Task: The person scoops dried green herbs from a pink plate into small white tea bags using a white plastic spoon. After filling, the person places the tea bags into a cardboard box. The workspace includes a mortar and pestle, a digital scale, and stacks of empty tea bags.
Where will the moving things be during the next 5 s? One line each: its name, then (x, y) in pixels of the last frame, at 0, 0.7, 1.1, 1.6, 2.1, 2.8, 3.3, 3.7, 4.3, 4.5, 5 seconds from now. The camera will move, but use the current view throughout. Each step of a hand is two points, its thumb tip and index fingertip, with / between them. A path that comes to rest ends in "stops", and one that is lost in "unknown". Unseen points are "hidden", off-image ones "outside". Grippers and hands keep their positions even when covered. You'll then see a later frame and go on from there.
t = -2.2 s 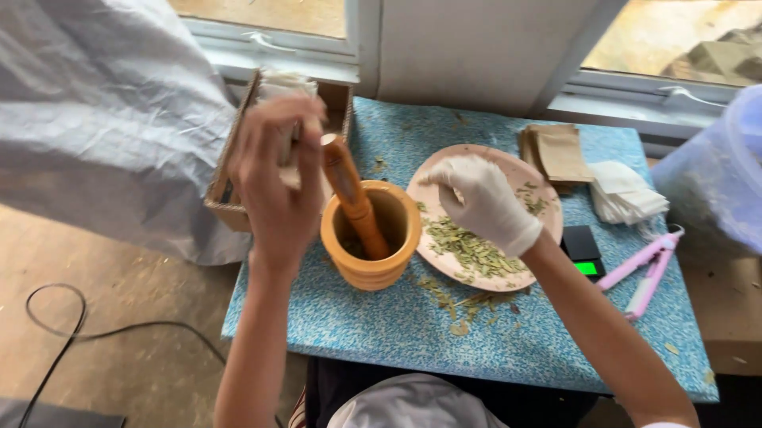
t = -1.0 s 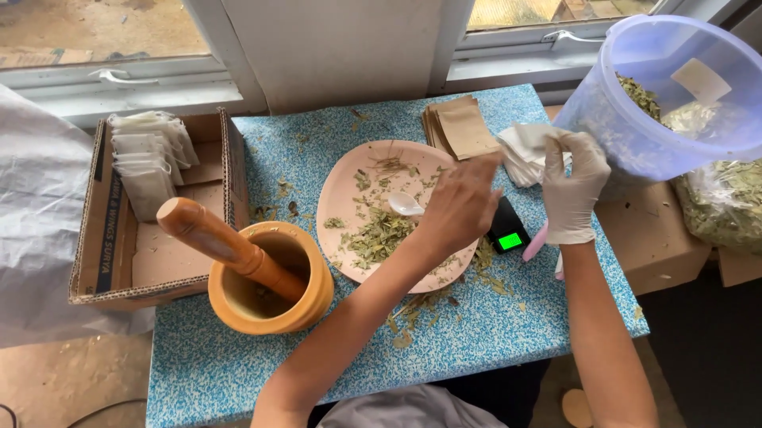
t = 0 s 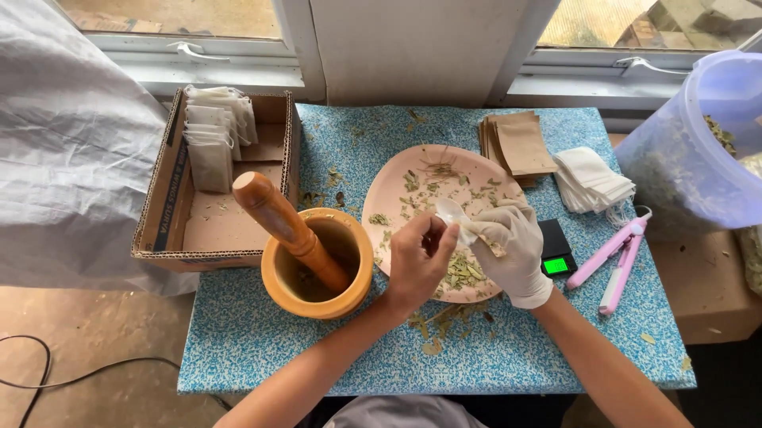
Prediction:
small white tea bag: (466, 231) (468, 229) (469, 227) (457, 231) (465, 241) (457, 205) (456, 219) (455, 230) (465, 217) (458, 223) (434, 211)
white plastic spoon: (450, 212) (450, 212) (450, 212) (450, 212) (450, 212) hidden hidden hidden hidden hidden (474, 220)
left hand: (456, 224)/(450, 241) (462, 224)/(457, 231) (470, 232)/(458, 230) (449, 213)/(455, 217) (460, 222)/(463, 237) (465, 226)/(452, 204) (474, 237)/(476, 236) (454, 218)/(459, 222) (468, 239)/(462, 199) (466, 235)/(458, 204) (442, 213)/(426, 189)
right hand: (460, 229)/(466, 228) (478, 227)/(489, 196) (475, 235)/(478, 220) (465, 239)/(457, 231) (499, 220)/(489, 244) (485, 222)/(461, 221) (486, 227)/(465, 232) (467, 222)/(450, 245) (471, 227)/(450, 235) (473, 231)/(450, 229) (470, 217)/(477, 211)

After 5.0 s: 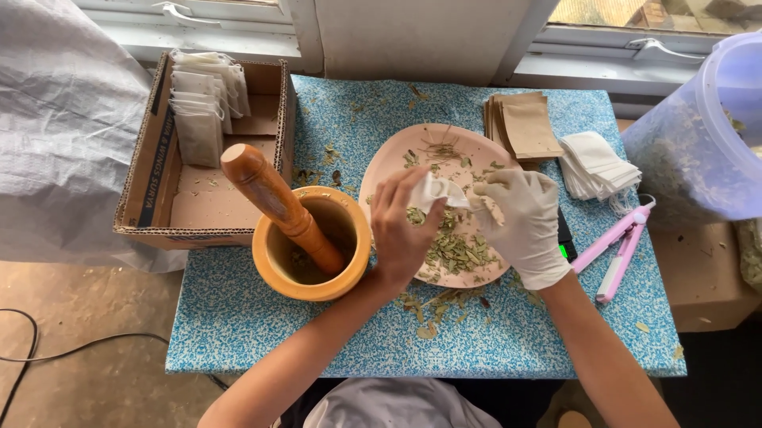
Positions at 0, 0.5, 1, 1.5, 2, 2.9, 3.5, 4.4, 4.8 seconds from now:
small white tea bag: (436, 193) (411, 181) (409, 182) (412, 181) (412, 181) (412, 183) (412, 186) (422, 193) (432, 210)
white plastic spoon: (475, 203) (474, 182) (441, 207) (466, 208) (487, 191) (535, 174) (522, 197) (531, 230) (532, 232)
left hand: (444, 196)/(428, 169) (428, 185)/(406, 159) (425, 183)/(404, 158) (427, 183)/(409, 160) (427, 184)/(412, 165) (427, 184)/(411, 168) (426, 185)/(412, 169) (437, 194)/(429, 179) (448, 210)/(438, 192)
right hand: (472, 200)/(479, 194) (488, 185)/(489, 184) (452, 197)/(439, 197) (489, 204)/(479, 206) (512, 197)/(514, 193) (556, 173)/(562, 166) (568, 196)/(552, 191) (572, 222)/(556, 223) (571, 221)/(556, 221)

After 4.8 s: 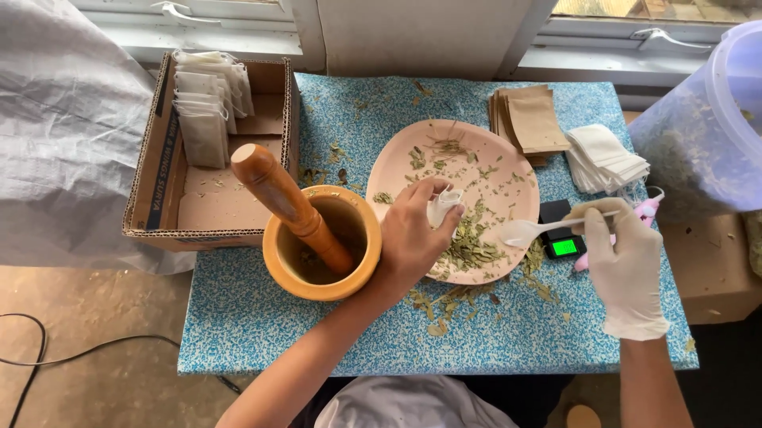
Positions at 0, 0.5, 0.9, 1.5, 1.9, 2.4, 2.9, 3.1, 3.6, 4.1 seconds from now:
small white tea bag: (444, 207) (442, 212) (446, 203) (454, 213) (454, 212) (456, 214) (458, 214) (456, 211) (437, 195) (426, 187)
white plastic spoon: (545, 227) (492, 230) (514, 220) (541, 201) (545, 200) (522, 193) (486, 203) (491, 201) (519, 200) (483, 233)
dried green herbs: (470, 246) (465, 255) (464, 244) (490, 199) (496, 202) (480, 206) (468, 251) stops
left hand: (460, 207)/(450, 189) (453, 209)/(448, 196) (459, 203)/(448, 181) (471, 222)/(455, 189) (470, 223)/(453, 186) (472, 226)/(457, 186) (469, 229)/(460, 191) (465, 222)/(458, 188) (451, 199)/(434, 170) (441, 191)/(425, 170)
right hand: (585, 215)/(569, 215) (520, 218)/(506, 220) (558, 210)/(538, 210) (589, 201)/(576, 197) (595, 196)/(578, 197) (563, 176)/(545, 178) (493, 199)/(482, 195) (506, 194)/(499, 198) (574, 202)/(558, 192) (525, 243)/(510, 236)

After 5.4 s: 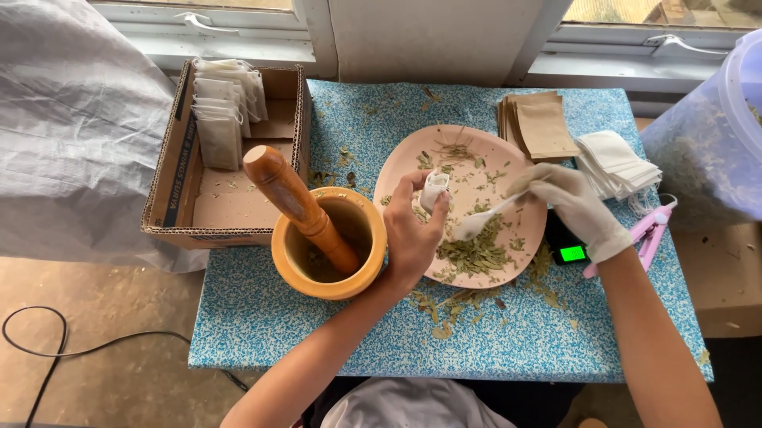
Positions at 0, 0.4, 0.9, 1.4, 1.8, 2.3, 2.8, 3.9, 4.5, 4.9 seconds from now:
small white tea bag: (435, 189) (436, 190) (439, 194) (447, 200) (452, 206) (453, 208) (458, 213) (428, 185) (446, 203) (444, 203)
white plastic spoon: (489, 214) (519, 189) (499, 215) (527, 181) (526, 183) (503, 205) (487, 210) (475, 208) (499, 228) (486, 222)
dried green herbs: (474, 250) (474, 242) (471, 253) (486, 192) (482, 185) (476, 247) (476, 247) (476, 247) (477, 246) (484, 248)
left hand: (446, 194)/(434, 176) (448, 194)/(436, 177) (451, 199)/(438, 178) (459, 208)/(448, 184) (466, 212)/(455, 186) (468, 215)/(456, 188) (475, 222)/(464, 193) (450, 188)/(420, 156) (465, 207)/(441, 171) (462, 207)/(442, 176)
right hand: (528, 183)/(512, 185) (562, 165)/(550, 168) (518, 185)/(507, 193) (572, 161)/(558, 168) (582, 171)/(564, 175) (545, 196)/(531, 200) (512, 216)/(502, 210) (517, 178)/(502, 194) (531, 185)/(513, 201) (524, 189)/(507, 203)

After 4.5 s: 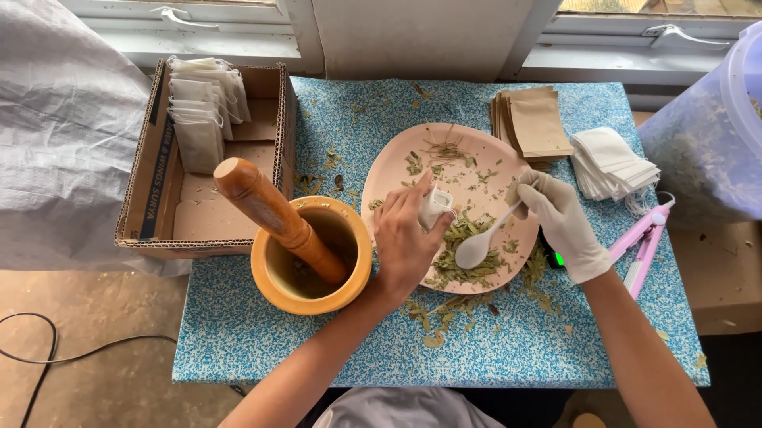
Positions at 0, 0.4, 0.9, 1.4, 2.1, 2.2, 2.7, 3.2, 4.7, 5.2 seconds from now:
small white tea bag: (435, 207) (433, 207) (433, 206) (430, 208) (433, 209) (432, 209) (445, 217) (449, 217) (448, 212) (445, 211)
white plastic spoon: (491, 232) (477, 226) (497, 202) (498, 213) (487, 202) (491, 199) (525, 188) (511, 195) (506, 213) (502, 212)
dried green herbs: (467, 253) (474, 254) (471, 244) (467, 250) (465, 253) (465, 253) (480, 202) (468, 207) (462, 254) (462, 254)
left hand: (454, 211)/(429, 174) (451, 211)/(430, 179) (449, 212)/(432, 181) (444, 213)/(428, 183) (454, 211)/(436, 186) (451, 209)/(433, 185) (457, 224)/(443, 199) (459, 229)/(446, 194) (448, 223)/(448, 193) (447, 223)/(447, 189)
right hand: (523, 187)/(504, 204) (515, 191)/(498, 205) (547, 172)/(527, 185) (542, 178)/(523, 192) (524, 174)/(506, 186) (530, 172)/(517, 179) (582, 163)/(563, 173) (569, 171)/(543, 185) (534, 221)/(521, 211) (529, 215)/(516, 210)

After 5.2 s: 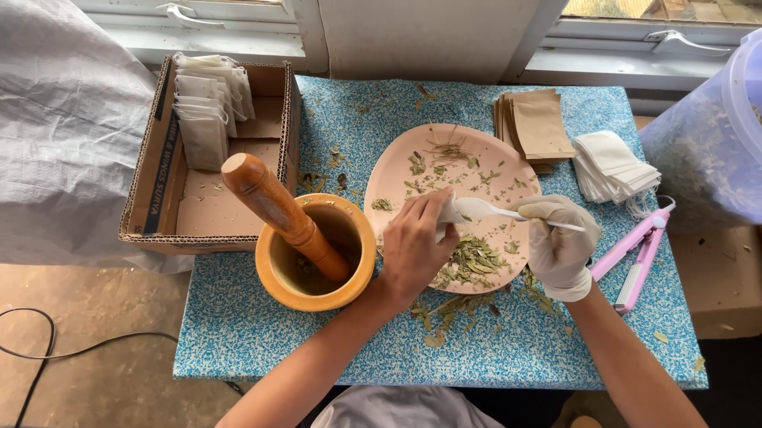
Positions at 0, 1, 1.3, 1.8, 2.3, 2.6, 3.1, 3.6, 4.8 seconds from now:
small white tea bag: (449, 212) (423, 196) (422, 193) (422, 190) (425, 192) (429, 194) (431, 194) (431, 199) (436, 205)
white plastic spoon: (506, 214) (484, 190) (472, 214) (461, 233) (470, 213) (474, 227) (482, 203) (531, 203) (493, 203)
left hand: (451, 224)/(451, 190) (433, 202)/(418, 171) (432, 198)/(417, 167) (433, 195)/(421, 166) (434, 197)/(422, 167) (440, 200)/(430, 171) (441, 203)/(430, 172) (442, 203)/(428, 173) (451, 208)/(442, 185)
right hand: (533, 217)/(520, 212) (506, 187)/(497, 182) (493, 202)/(484, 209) (470, 229)/(469, 232) (494, 198)/(484, 196) (493, 207)/(481, 207) (510, 188)/(497, 185) (566, 177)/(548, 180) (518, 182)/(507, 172)

